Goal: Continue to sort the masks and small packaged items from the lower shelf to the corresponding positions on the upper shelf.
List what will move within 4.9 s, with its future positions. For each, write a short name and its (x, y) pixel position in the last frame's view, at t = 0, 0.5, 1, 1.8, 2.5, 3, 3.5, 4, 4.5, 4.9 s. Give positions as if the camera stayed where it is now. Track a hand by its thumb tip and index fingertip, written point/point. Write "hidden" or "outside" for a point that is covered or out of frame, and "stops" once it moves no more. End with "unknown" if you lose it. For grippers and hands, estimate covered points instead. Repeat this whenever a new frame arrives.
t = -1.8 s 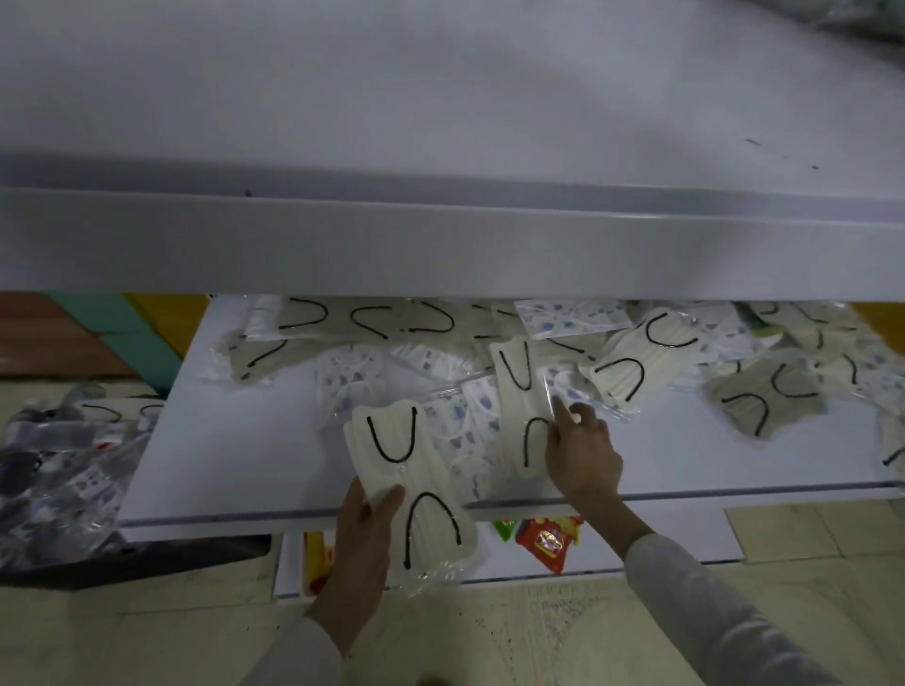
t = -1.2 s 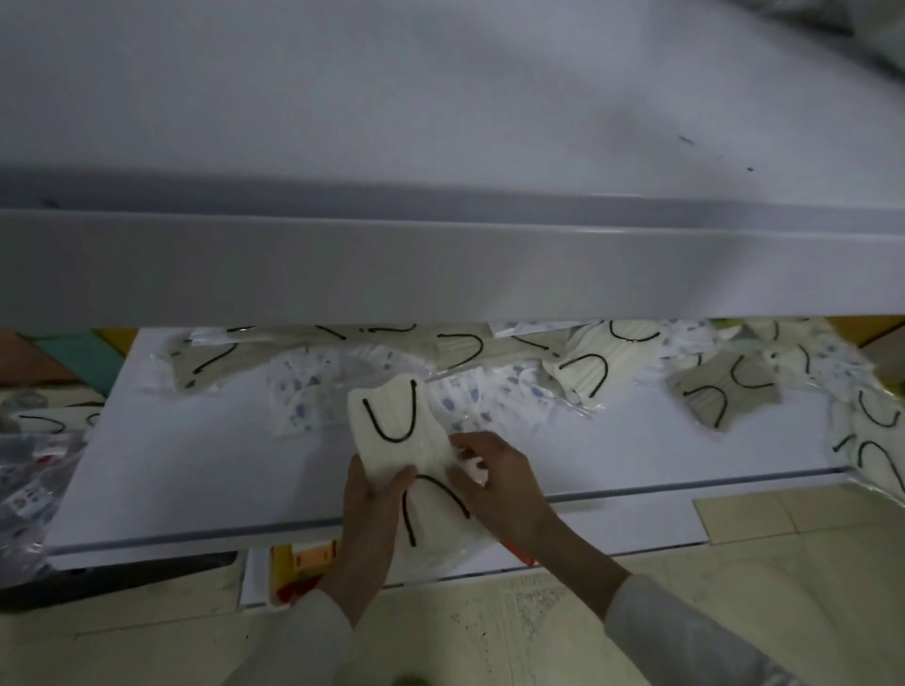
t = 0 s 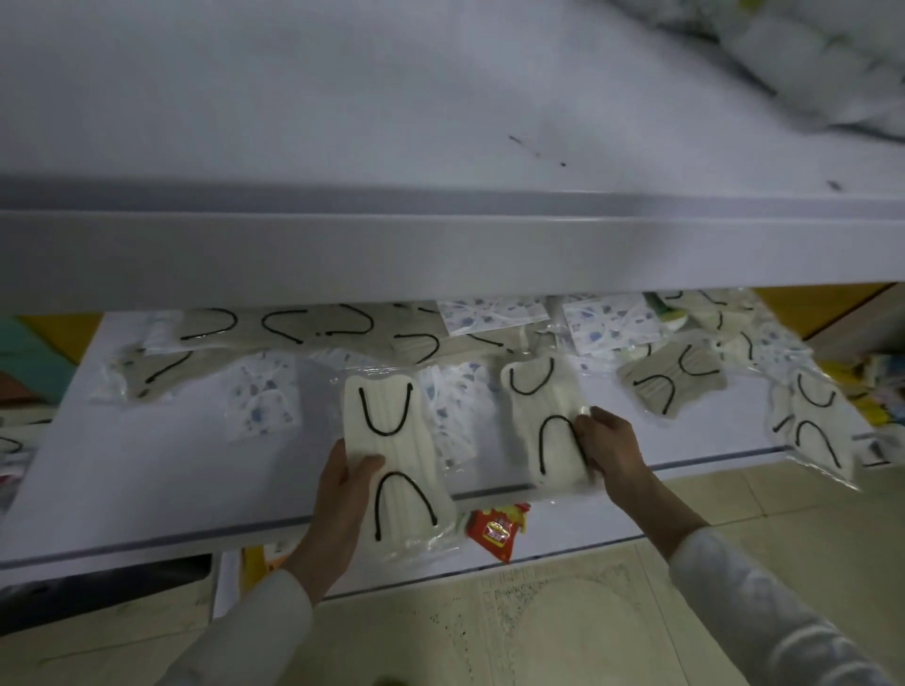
bunch of cream masks with black loops: (396, 460) (360, 526) (197, 596) hidden outside outside outside outside outside outside
left hand: (381, 454)/(379, 434) (365, 453)/(378, 455) (249, 527)/(251, 420) unknown
right hand: (576, 425)/(582, 434) (404, 459)/(369, 456) (250, 425)/(202, 391) unknown

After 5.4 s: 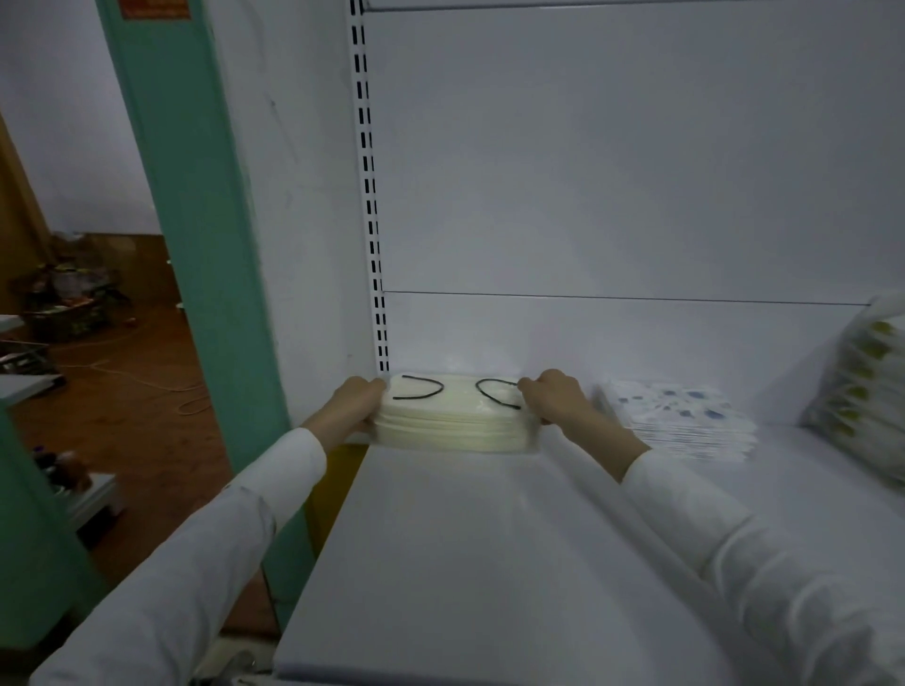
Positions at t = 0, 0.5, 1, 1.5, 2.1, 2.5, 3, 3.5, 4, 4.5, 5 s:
bunch of blue-patterned white masks: outside outside outside outside outside outside outside outside outside outside (760, 584)
left hand: (382, 381)/(376, 395) (372, 375)/(362, 368) (481, 480)/(472, 463) outside outside outside outside outside outside outside/(734, 666) (686, 586)/(628, 520)
right hand: (524, 379)/(530, 396) (538, 377)/(545, 368) (633, 488)/(607, 439) outside outside outside outside outside outside outside (807, 589)/(838, 569)

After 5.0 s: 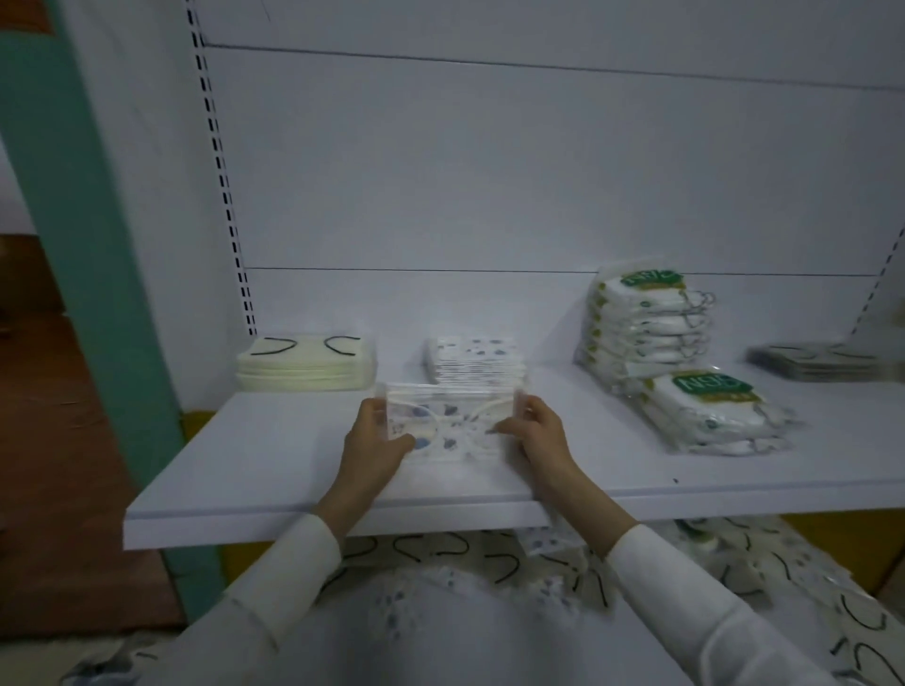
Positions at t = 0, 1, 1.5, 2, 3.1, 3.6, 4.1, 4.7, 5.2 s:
bunch of blue-patterned white masks: (452, 423) (467, 383) (485, 335) (474, 345) stops
bunch of grey-beige masks with black loops: (382, 548) (382, 548) (382, 548) (382, 548) (382, 548) (382, 548) (382, 548) (379, 552) (373, 564)
left hand: (425, 439)/(398, 407) (406, 383)/(412, 374) (431, 342)/(440, 340) (428, 344)/(431, 349) (410, 469)/(417, 462) outside (321, 637)/(324, 637) (334, 632)/(340, 632) (331, 621)/(334, 622)
right hand: (494, 431)/(507, 416) (524, 386)/(524, 387) (525, 332)/(533, 325) (503, 339)/(515, 335) (428, 464)/(416, 421) (460, 682)/(431, 666) (432, 577)/(434, 589) (398, 549)/(407, 551) (389, 559)/(389, 540)

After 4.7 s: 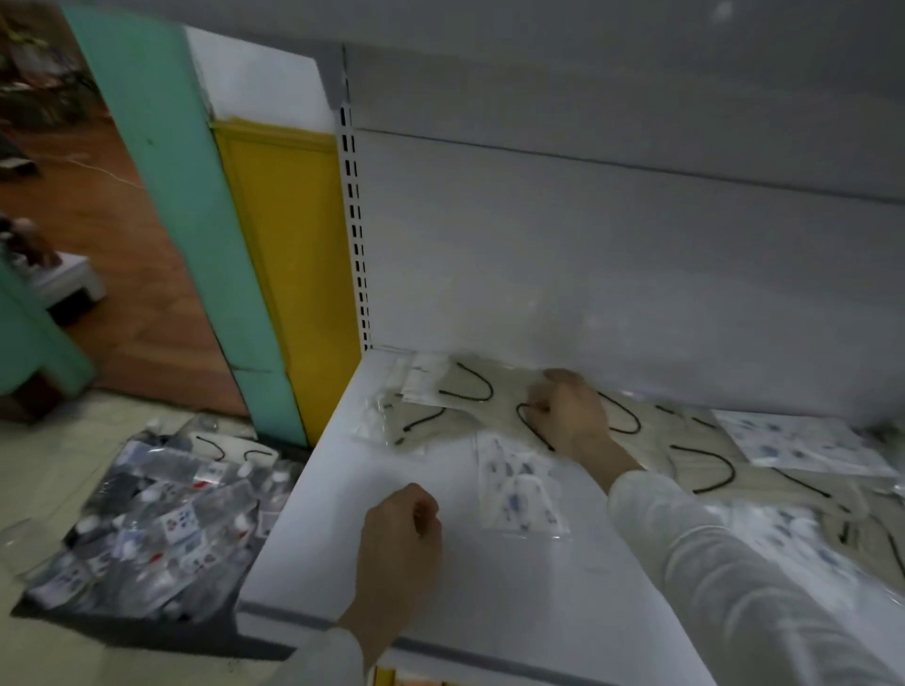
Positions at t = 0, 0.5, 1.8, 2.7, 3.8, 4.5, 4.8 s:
bunch of grey-beige masks with black loops: (498, 400) (490, 415) (457, 505) (462, 498) outside hidden hidden
grey-beige mask packet with black loops: (643, 416) (643, 416) (620, 440) (559, 474) hidden hidden hidden
left hand: (425, 500)/(435, 504) (421, 483)/(426, 486) (447, 498)/(442, 477) (431, 474)/(446, 457) (748, 648)/(765, 572) unknown
right hand: (527, 404)/(537, 409) (514, 415)/(515, 387) (606, 419)/(608, 409) (554, 429)/(579, 439) (902, 548)/outside unknown

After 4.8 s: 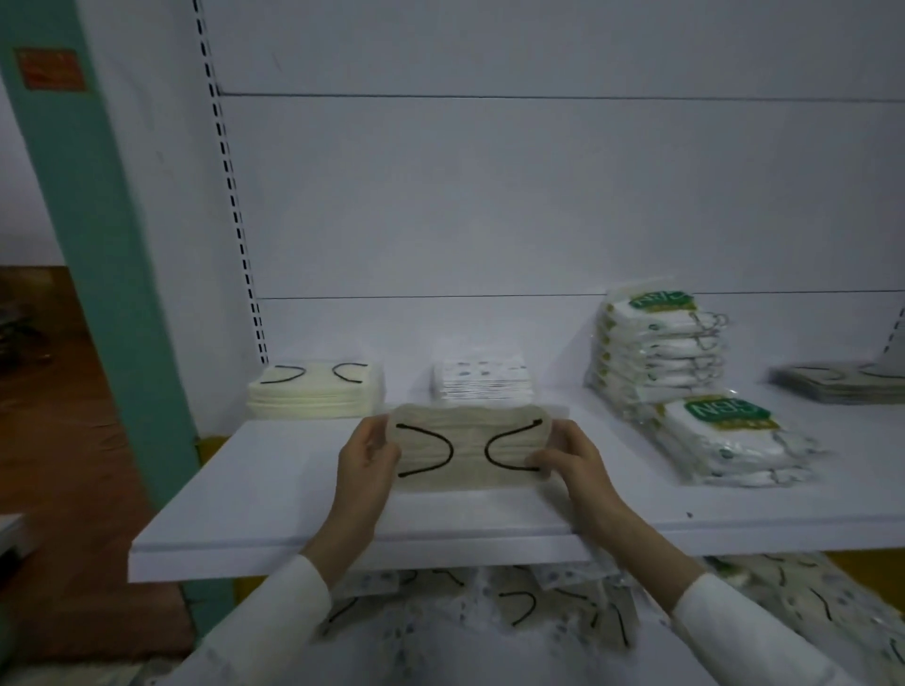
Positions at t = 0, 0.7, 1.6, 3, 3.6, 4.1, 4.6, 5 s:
bunch of grey-beige masks with black loops: (468, 447) (616, 446) outside (853, 368) stops
bunch of cream masks with black loops: hidden hidden hidden hidden outside outside outside (873, 661)
left hand: (393, 449)/(405, 424) (519, 427)/(526, 417) outside (812, 361)/(797, 355) outside outside outside outside
right hand: (532, 461)/(531, 435) (721, 460)/(720, 450) outside outside/(902, 344) outside outside outside (891, 648)/outside

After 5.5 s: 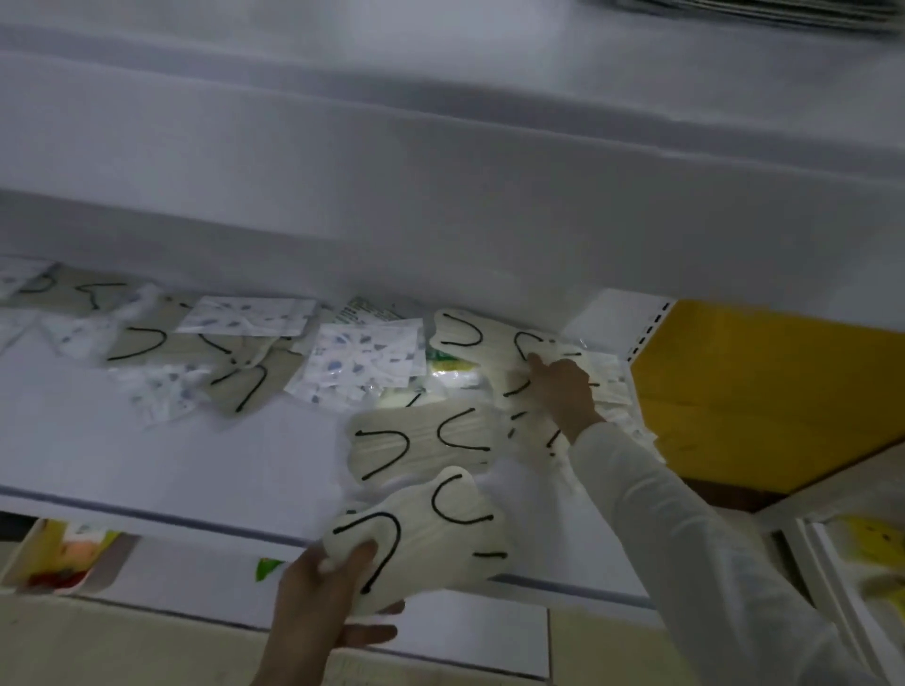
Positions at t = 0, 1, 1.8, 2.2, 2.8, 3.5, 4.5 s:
bunch of cream masks with black loops: (417, 535) (462, 527) hidden hidden outside hidden hidden
left hand: (383, 539)/(369, 534) (393, 507)/(411, 522) (354, 661)/(320, 436) unknown
right hand: (529, 352)/(547, 377) (520, 523)/(523, 506) unknown

